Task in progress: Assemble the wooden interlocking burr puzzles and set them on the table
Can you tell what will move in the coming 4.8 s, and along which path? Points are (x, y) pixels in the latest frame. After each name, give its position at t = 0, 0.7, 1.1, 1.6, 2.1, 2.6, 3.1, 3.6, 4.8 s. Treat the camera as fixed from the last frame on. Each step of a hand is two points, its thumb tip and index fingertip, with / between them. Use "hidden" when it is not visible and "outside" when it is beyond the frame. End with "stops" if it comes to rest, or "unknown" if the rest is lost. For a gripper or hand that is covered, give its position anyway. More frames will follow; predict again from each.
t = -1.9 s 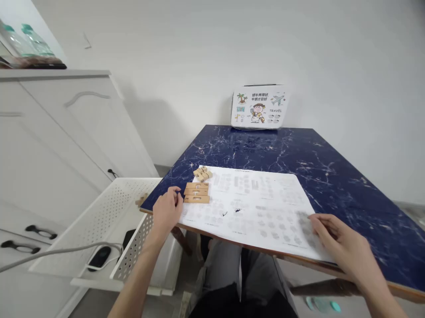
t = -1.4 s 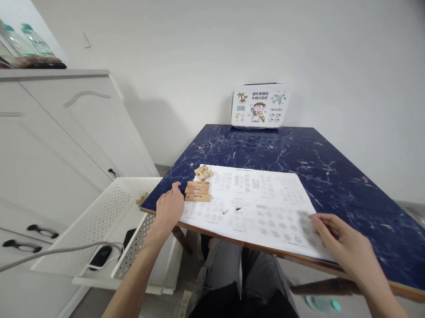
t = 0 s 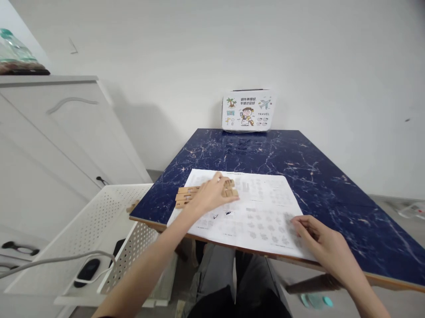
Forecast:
small light wooden burr puzzle: (229, 188) (254, 209) (254, 208) (255, 207) (246, 193) (252, 200) (257, 203) (253, 186) (247, 188)
left hand: (239, 199)/(229, 182) (268, 223)/(253, 201) (260, 226)/(252, 203) (249, 213)/(245, 189) (226, 171)/(241, 196) (244, 198)/(233, 193) (262, 221)/(262, 199) (254, 201)/(249, 177) (251, 200)/(245, 180)
right hand: (294, 224)/(293, 226) (285, 225)/(282, 228) (266, 222)/(261, 213) (271, 206)/(273, 204) (265, 184)/(260, 182) (264, 181)/(259, 179) (271, 177)/(265, 175) (267, 183)/(258, 179) (257, 193)/(252, 187)

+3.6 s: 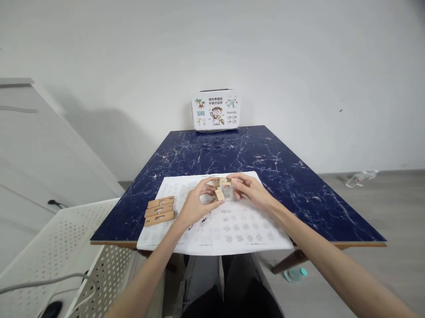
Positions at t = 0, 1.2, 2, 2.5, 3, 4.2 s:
left hand: (224, 202)/(217, 179) (222, 202)/(215, 183) (221, 204)/(216, 181) (222, 204)/(216, 178) (221, 203)/(218, 178) (216, 189)/(209, 181)
right hand: (233, 183)/(226, 180) (226, 194)/(220, 189) (225, 199)/(222, 196) (224, 199)/(222, 192) (224, 200)/(225, 197) (221, 196)/(222, 196)

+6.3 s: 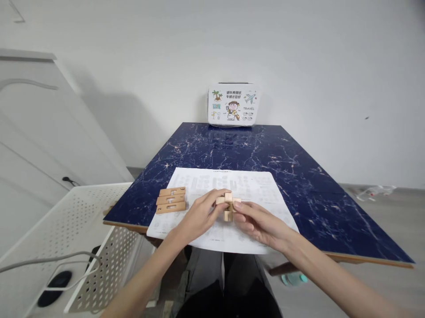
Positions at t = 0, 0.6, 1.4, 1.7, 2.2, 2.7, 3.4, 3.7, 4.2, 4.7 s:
small light wooden burr puzzle: (227, 205) (231, 208) (239, 205) (279, 178) (284, 179) stops
flat notched wooden slat: (172, 192) (172, 192) (172, 192) (172, 192) (173, 190) (218, 188) (232, 192) (223, 181) (221, 178) (223, 182)
flat slotted wooden slat: (171, 200) (171, 200) (171, 200) (171, 200) (171, 198) (218, 196) (228, 205) stops
flat slotted wooden slat: (171, 208) (171, 208) (171, 208) (171, 208) (172, 206) (222, 204) (243, 215) (247, 195) (231, 177) (232, 173)
left hand: (224, 204)/(231, 193) (238, 226)/(237, 193) (235, 231)/(231, 187) (189, 210)/(185, 187) (173, 210)/(167, 186) (226, 209)/(215, 187) (224, 192)/(220, 199) (214, 182)/(213, 192) (212, 183)/(211, 192) (217, 186)/(215, 195)
right hand: (233, 203)/(235, 212) (236, 200)/(252, 233) (248, 200)/(254, 217) (285, 176)/(292, 192) (289, 192)/(299, 204) (266, 216)/(269, 221) (245, 221)/(248, 215) (248, 193)/(249, 202) (232, 183)/(227, 178) (237, 183)/(232, 174)

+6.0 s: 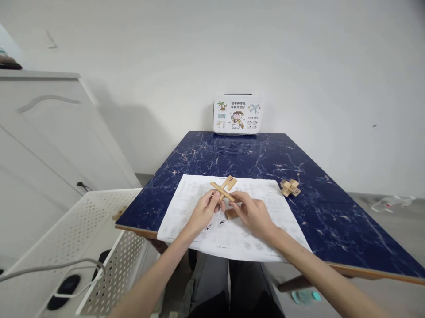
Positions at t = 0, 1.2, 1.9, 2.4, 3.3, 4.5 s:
flat notched wooden slat: (226, 186) (221, 181) (214, 178) (216, 179) (227, 189) (272, 179)
flat slotted wooden slat: (231, 214) (238, 215) (215, 187) (214, 188) (224, 190) (272, 179)
flat slotted wooden slat: (223, 192) (218, 187) (209, 183) (214, 188) (224, 190) (272, 179)
left hand: (222, 192)/(226, 199) (218, 189)/(218, 199) (212, 185)/(208, 198) (212, 187)/(211, 197) (227, 197)/(230, 208) (225, 206)/(223, 212)
right hand: (233, 203)/(230, 196) (246, 216)/(247, 216) (225, 191)/(217, 185) (226, 190)/(222, 187) (234, 193)/(231, 197) (263, 208)/(260, 209)

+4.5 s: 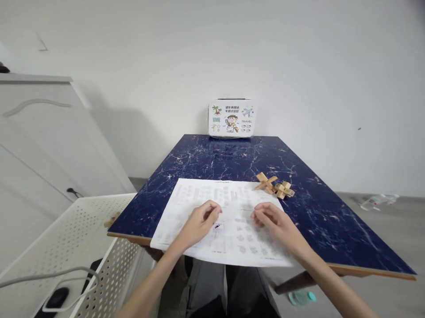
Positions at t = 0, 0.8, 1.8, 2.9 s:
left hand: (219, 210)/(218, 217) (186, 209)/(187, 212) (191, 213)/(190, 213) (192, 210)/(189, 211)
right hand: (257, 211)/(255, 212) (257, 218)/(254, 219) (257, 217)/(254, 219) (286, 193)/(291, 190)

